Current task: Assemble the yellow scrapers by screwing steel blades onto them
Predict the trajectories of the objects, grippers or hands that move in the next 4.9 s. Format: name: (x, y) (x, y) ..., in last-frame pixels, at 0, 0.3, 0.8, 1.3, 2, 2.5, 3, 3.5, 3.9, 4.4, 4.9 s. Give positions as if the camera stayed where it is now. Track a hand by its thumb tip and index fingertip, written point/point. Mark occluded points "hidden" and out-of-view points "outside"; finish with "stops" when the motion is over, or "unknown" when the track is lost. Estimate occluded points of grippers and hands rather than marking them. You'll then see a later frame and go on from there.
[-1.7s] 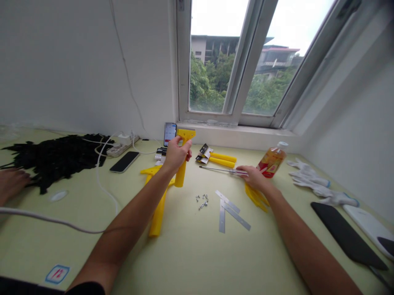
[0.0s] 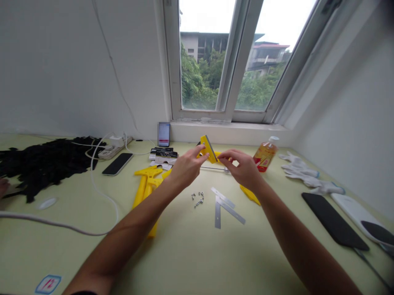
yellow scraper with blade: (206, 152) (211, 152) (210, 151) (206, 153) (206, 157) (184, 168) (196, 168) (201, 176) (202, 177) (203, 181) (205, 183)
left hand: (199, 159)/(208, 155) (204, 164)/(215, 159) (206, 164)/(215, 160) (205, 164)/(212, 162) (201, 162)/(208, 157) (201, 153)/(200, 149) (203, 157)/(202, 151) (213, 163)/(209, 158) (214, 165)/(210, 158) (217, 168)/(214, 163) (219, 169)/(215, 162)
right hand: (221, 159)/(218, 159) (218, 160)/(215, 162) (217, 162)/(212, 160) (216, 166)/(208, 161) (226, 157)/(222, 154) (200, 192)/(197, 194) (212, 164)/(211, 164) (218, 158)/(216, 158) (219, 159)/(218, 158) (219, 162)/(218, 155) (221, 161)/(217, 153)

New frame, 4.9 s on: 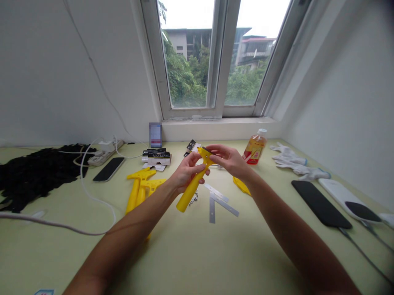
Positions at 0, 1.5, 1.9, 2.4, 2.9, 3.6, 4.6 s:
yellow scraper with blade: (195, 180) (175, 163) stops
left hand: (207, 166)/(204, 159) (181, 147)/(174, 141) (183, 148)/(176, 143) stops
right hand: (210, 158)/(206, 150) (241, 147)/(234, 139) (238, 147)/(233, 140) (238, 148)/(232, 140) (241, 147)/(234, 140) (243, 147)/(236, 139) (238, 143)/(239, 136)

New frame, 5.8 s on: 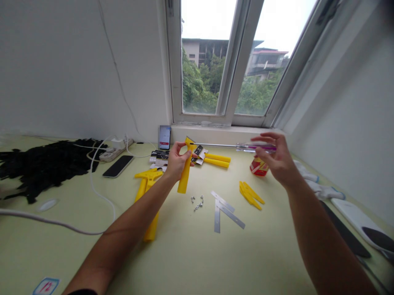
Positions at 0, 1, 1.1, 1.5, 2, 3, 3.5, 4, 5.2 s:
yellow scraper with blade: (186, 166) (188, 166) (186, 166) (189, 168) (186, 168) (183, 166) (165, 154) hidden (178, 148)
purple-handled screwdriver: (236, 147) (245, 146) (246, 145) (251, 147) (247, 149) (243, 147) (218, 170) (230, 178) (230, 178)
left hand: (196, 150)/(187, 146) (196, 151)/(187, 146) (197, 151)/(188, 146) (198, 151)/(188, 147) (196, 150)/(187, 147) (192, 149)/(184, 146) (170, 137)/(165, 130) unknown
right hand: (258, 147)/(260, 139) (263, 144)/(268, 138) (263, 145)/(268, 139) (267, 143)/(269, 140) (259, 146)/(263, 137) (244, 152)/(250, 143) (235, 172)/(230, 167) (198, 173)/(198, 168) (201, 166)/(199, 170)

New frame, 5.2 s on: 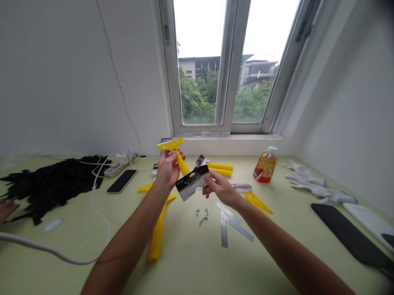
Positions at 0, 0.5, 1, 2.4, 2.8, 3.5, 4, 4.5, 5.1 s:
yellow scraper with blade: (180, 160) (186, 160) (187, 159) (221, 182) (216, 172) stops
black and white cardboard sleeve: (193, 182) (196, 188) (197, 184) (201, 160) (200, 170) (202, 171) (197, 170) stops
yellow scraper handle: (158, 229) (158, 229) (158, 229) (158, 229) (158, 229) (158, 229) (158, 229) (158, 229) (166, 215)
left hand: (178, 151)/(173, 149) (184, 153)/(178, 151) (187, 153)/(182, 152) (201, 159)/(198, 153) (204, 171)/(202, 170) (199, 175)/(201, 170) (189, 169)/(190, 169) (165, 198)/(161, 193) (182, 193)/(180, 190)
right hand: (203, 177)/(201, 180) (197, 188)/(200, 180) (202, 180)/(203, 174) (220, 160)/(223, 153) (231, 161)/(231, 157) (225, 181)/(223, 176) (215, 199)/(210, 198) (208, 201)/(205, 202) (208, 207)/(203, 207)

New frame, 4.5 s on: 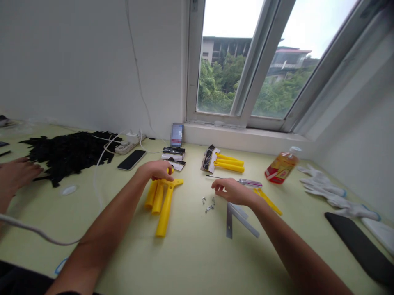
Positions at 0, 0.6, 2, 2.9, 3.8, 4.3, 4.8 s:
yellow scraper handle: (166, 206) (178, 199) (196, 172) (198, 175) (202, 179) (203, 181) (207, 188)
steel blade: (245, 223) (245, 223) (245, 223) (245, 223) (249, 209) (247, 209) (243, 189)
left hand: (174, 182)/(170, 177) (193, 181)/(190, 177) (201, 160)/(203, 157) (204, 164)/(206, 161) (206, 168)/(215, 169) (209, 172)/(216, 173) (215, 176)/(216, 179)
right hand: (217, 192)/(213, 192) (216, 197)/(210, 197) (238, 212)/(233, 199) (236, 215)/(231, 198) (240, 203)/(231, 191) (244, 210)/(234, 195) (243, 192)/(243, 191)

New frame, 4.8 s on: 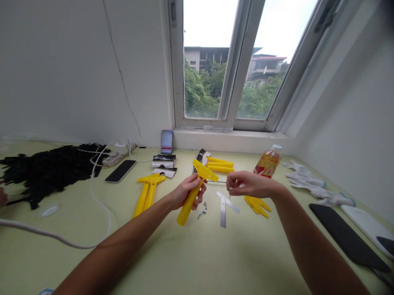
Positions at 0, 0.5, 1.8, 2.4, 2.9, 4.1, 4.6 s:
yellow scraper handle: (193, 193) (198, 208) (191, 214) (183, 201) stops
steel blade: (229, 190) (226, 188) (215, 198) (193, 173) stops
left hand: (202, 180)/(204, 182) (215, 196)/(215, 200) (220, 202)/(207, 212) (196, 172)/(195, 185) (196, 173)/(196, 187) (193, 174)/(195, 186) (193, 175)/(195, 187)
right hand: (230, 192)/(230, 192) (223, 184)/(217, 171) (213, 194)/(201, 166) (211, 193)/(206, 193) (209, 201)/(206, 205) (237, 191)/(233, 191) (249, 195)/(250, 192)

